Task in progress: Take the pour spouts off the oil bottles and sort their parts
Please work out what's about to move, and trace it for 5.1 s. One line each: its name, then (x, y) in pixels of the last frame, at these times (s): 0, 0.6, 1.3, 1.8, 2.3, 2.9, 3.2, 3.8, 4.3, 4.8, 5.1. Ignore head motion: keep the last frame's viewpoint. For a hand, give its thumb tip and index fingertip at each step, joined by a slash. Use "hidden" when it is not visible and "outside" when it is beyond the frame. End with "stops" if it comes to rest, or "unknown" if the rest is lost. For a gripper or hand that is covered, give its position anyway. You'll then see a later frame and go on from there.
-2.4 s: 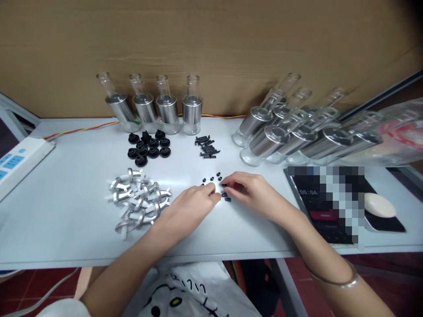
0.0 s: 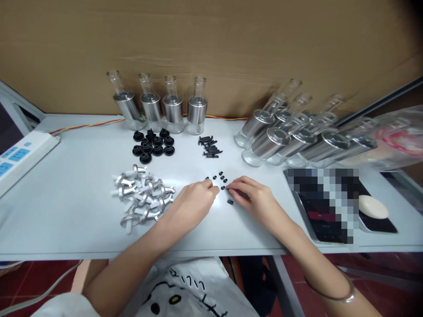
bunch of small black caps: (221, 185) (217, 184) (217, 183) (217, 183) (217, 184) (214, 188) stops
black round spout stopper: hidden hidden hidden hidden hidden hidden hidden hidden (199, 155) (195, 159) (185, 168)
silver pour spout: hidden hidden hidden hidden hidden (197, 210) (198, 211) (191, 166) (209, 153) (201, 162) (191, 168)
left hand: (212, 196)/(215, 197) (220, 206)/(224, 211) (194, 186)/(198, 191) (198, 186)/(206, 173) (205, 191)/(204, 164) (211, 206)/(202, 174) (212, 208)/(205, 175) (208, 182)/(199, 141) (207, 164)/(202, 148) (194, 159)/(192, 159) (184, 164)/(176, 168)
right hand: (232, 190)/(225, 191) (236, 193)/(229, 194) (234, 190)/(226, 175) (246, 173)/(232, 160) (231, 164)/(215, 161) (218, 174)/(203, 174) (221, 171)/(206, 174) (206, 162)/(198, 163) (218, 143)/(220, 165) (204, 154)/(205, 175) (191, 168)/(194, 185)

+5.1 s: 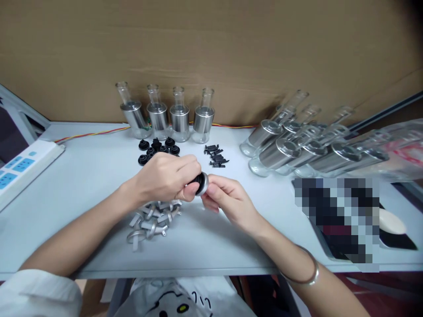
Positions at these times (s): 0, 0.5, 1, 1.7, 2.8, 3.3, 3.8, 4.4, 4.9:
black round spout stopper: (199, 183) (212, 185) (174, 133) (162, 153) hidden hidden hidden hidden hidden
silver pour spout: (205, 184) (222, 186) (235, 171) (203, 169) (173, 189) hidden hidden hidden hidden
steel-sleeved glass bottle: (134, 116) (134, 116) (134, 116) (134, 116) (134, 116) (134, 116) (132, 113) (128, 114) (116, 116)
steel-sleeved glass bottle: (158, 117) (158, 117) (158, 117) (158, 117) (158, 117) (158, 117) (158, 117) (148, 117) (138, 118)
steel-sleeved glass bottle: (180, 119) (180, 119) (180, 119) (180, 119) (180, 119) (180, 119) (180, 119) (172, 118) (163, 118)
steel-sleeved glass bottle: (203, 120) (203, 120) (203, 120) (203, 120) (203, 120) (203, 120) (203, 120) (195, 119) (185, 117)
steel-sleeved glass bottle: (262, 135) (262, 135) (262, 135) (262, 135) (256, 137) (240, 124) (226, 118) (216, 117) (206, 114)
left hand: (200, 182)/(188, 182) (213, 172)/(198, 186) (176, 141)/(171, 133) (164, 152)/(167, 150) (172, 191)/(179, 192) (167, 175)/(175, 169) (161, 122)/(110, 78) (152, 123)/(106, 89) (142, 126)/(95, 91)
right hand: (206, 184)/(207, 202) (223, 189)/(218, 183) (227, 165)/(238, 189) (210, 172)/(205, 173) (265, 119)/(263, 98) (259, 104)/(245, 101) (205, 125)/(236, 93) (195, 126)/(220, 103) (191, 125)/(212, 102)

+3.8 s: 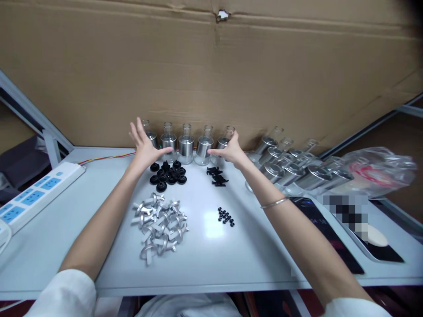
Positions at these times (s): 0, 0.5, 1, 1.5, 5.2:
steel-sleeved glass bottle: (151, 142) (145, 142) (136, 143) (136, 143) hidden
steel-sleeved glass bottle: (169, 144) (163, 145) (154, 145) stops
steel-sleeved glass bottle: (186, 146) (181, 145) (173, 145) stops
steel-sleeved glass bottle: (204, 147) (200, 146) (191, 145) stops
steel-sleeved glass bottle: (224, 146) (216, 145) (208, 143) stops
left hand: (174, 149)/(140, 118) (164, 149)/(133, 124) (156, 152)/(123, 125) (157, 150)/(122, 127) unknown
right hand: (208, 151)/(231, 128) (200, 152)/(219, 135) (196, 151)/(213, 134) (222, 158)/(219, 151) (306, 165)/(298, 162)

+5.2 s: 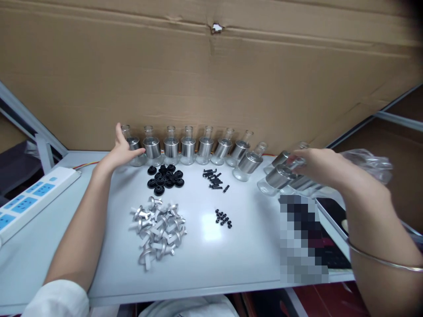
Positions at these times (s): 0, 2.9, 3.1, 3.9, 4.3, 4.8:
right hand: (297, 168)/(290, 165) (296, 159)/(300, 148) (300, 156)/(298, 140) (195, 232)/(186, 215) (190, 231)/(186, 215) (188, 227)/(186, 215)

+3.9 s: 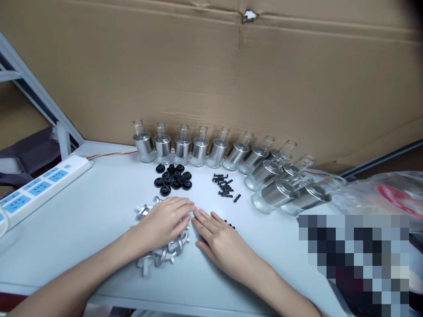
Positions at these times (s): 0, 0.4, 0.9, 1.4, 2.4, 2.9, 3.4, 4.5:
silver pour spout: hidden hidden hidden (186, 223) (203, 223) stops
left hand: (189, 216)/(197, 210) (184, 213)/(190, 212) (187, 212)/(193, 209) (195, 208)/(192, 221) (198, 238)/(208, 221) (199, 234)/(208, 229) stops
right hand: (198, 241)/(191, 220) (193, 237)/(190, 219) (191, 234)/(191, 220) (211, 208)/(198, 197) (208, 215)/(203, 218) (208, 214)/(203, 219) (228, 196)/(220, 190) (226, 207)/(219, 211)

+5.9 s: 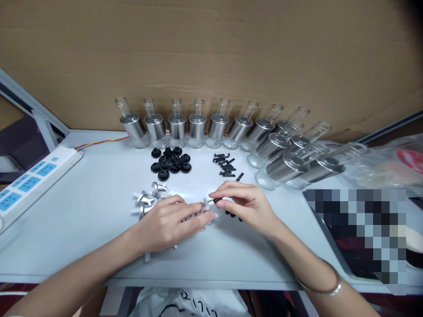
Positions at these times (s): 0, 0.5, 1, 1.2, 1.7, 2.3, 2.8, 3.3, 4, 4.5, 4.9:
left hand: (202, 224)/(210, 216) (202, 222)/(211, 213) (202, 221)/(211, 212) (203, 224)/(212, 216) (202, 225)/(213, 216) (202, 225)/(213, 216) (202, 225)/(214, 216) (203, 224)/(214, 216) (202, 224)/(213, 216) (200, 219)/(202, 209) (201, 216)/(204, 210)
right hand: (216, 203)/(207, 199) (216, 202)/(207, 198) (220, 201)/(203, 198) (221, 202)/(202, 201) (224, 205)/(207, 205) (225, 206)/(207, 207) (224, 205)/(207, 206) (223, 206)/(207, 206) (223, 205)/(208, 204) (218, 204)/(204, 193) (209, 201)/(207, 199)

